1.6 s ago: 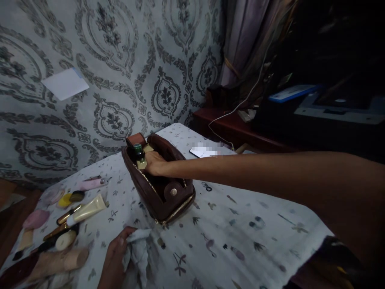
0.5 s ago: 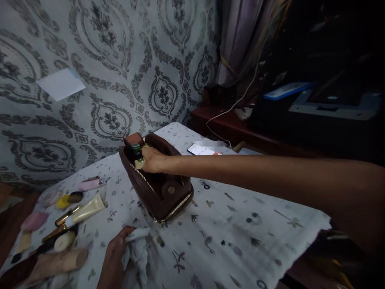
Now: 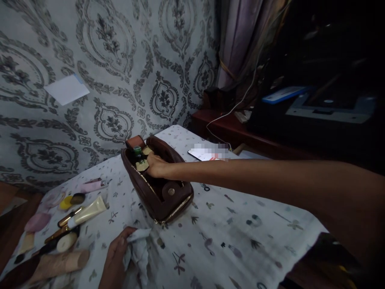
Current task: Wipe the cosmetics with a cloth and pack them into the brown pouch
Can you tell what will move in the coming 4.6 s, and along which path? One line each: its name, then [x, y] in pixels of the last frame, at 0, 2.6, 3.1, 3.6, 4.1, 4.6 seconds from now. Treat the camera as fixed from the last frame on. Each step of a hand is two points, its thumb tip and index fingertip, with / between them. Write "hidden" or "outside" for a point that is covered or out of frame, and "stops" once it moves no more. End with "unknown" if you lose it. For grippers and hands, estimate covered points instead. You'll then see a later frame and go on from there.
white wiping cloth: [138, 252] hidden hidden hidden outside outside
right hand: [146, 170]/[146, 160] outside outside outside outside outside

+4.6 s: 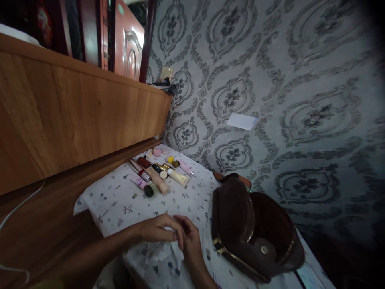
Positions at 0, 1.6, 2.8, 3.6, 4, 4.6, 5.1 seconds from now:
white wiping cloth: [168, 250] hidden [179, 194] [190, 196] [195, 202] [191, 214] [193, 205]
dark red bottle with white cap: [144, 162] [169, 209] [175, 212] [190, 212] [199, 213] [186, 211] [184, 212]
right hand: [175, 223]/[173, 218] [199, 230]/[186, 209] [194, 221]/[189, 211] [198, 213]/[197, 209] [201, 212]/[203, 210] [200, 216]/[203, 211] [201, 217]/[206, 212]

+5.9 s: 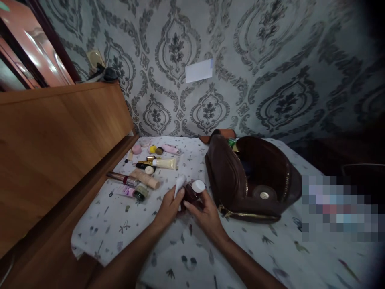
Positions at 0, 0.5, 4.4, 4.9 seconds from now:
white wiping cloth: [179, 186] [183, 187] [188, 206] [190, 207]
dark red bottle with white cap: [194, 193] [196, 198] [253, 151] [255, 150]
left hand: [185, 188]/[189, 188] [185, 188]/[190, 197] [190, 194]/[186, 199] [192, 195]/[189, 198]
right hand: [185, 199]/[189, 186] [184, 201]/[196, 188] [251, 144]/[256, 137] [253, 142]/[260, 135]

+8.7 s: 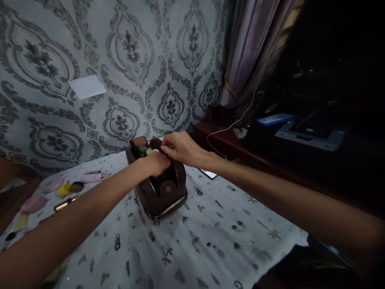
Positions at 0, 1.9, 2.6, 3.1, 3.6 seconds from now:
dark red bottle with white cap: [162, 150] [156, 156] [155, 155] [149, 158] [150, 157]
right hand: [164, 147]/[164, 150] [160, 175]/[160, 174] [155, 154]/[152, 154] [149, 157]/[145, 155] [153, 159]/[148, 156]

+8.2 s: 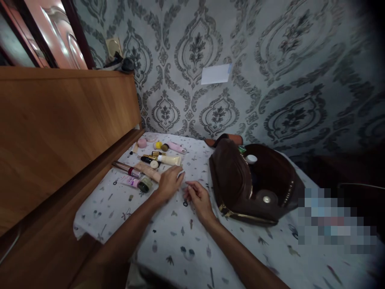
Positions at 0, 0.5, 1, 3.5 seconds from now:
white wiping cloth: [180, 174] [169, 160] [167, 167] [180, 187]
cream tube with gold cap: [169, 160] [174, 161] [174, 162] [201, 175]
left hand: [182, 172]/[183, 175] [176, 165]/[174, 159] [178, 167]/[171, 161] [196, 180]/[188, 175]
right hand: [186, 184]/[185, 184] [185, 186]/[183, 184] [184, 186]/[183, 184] [197, 179]/[193, 179]

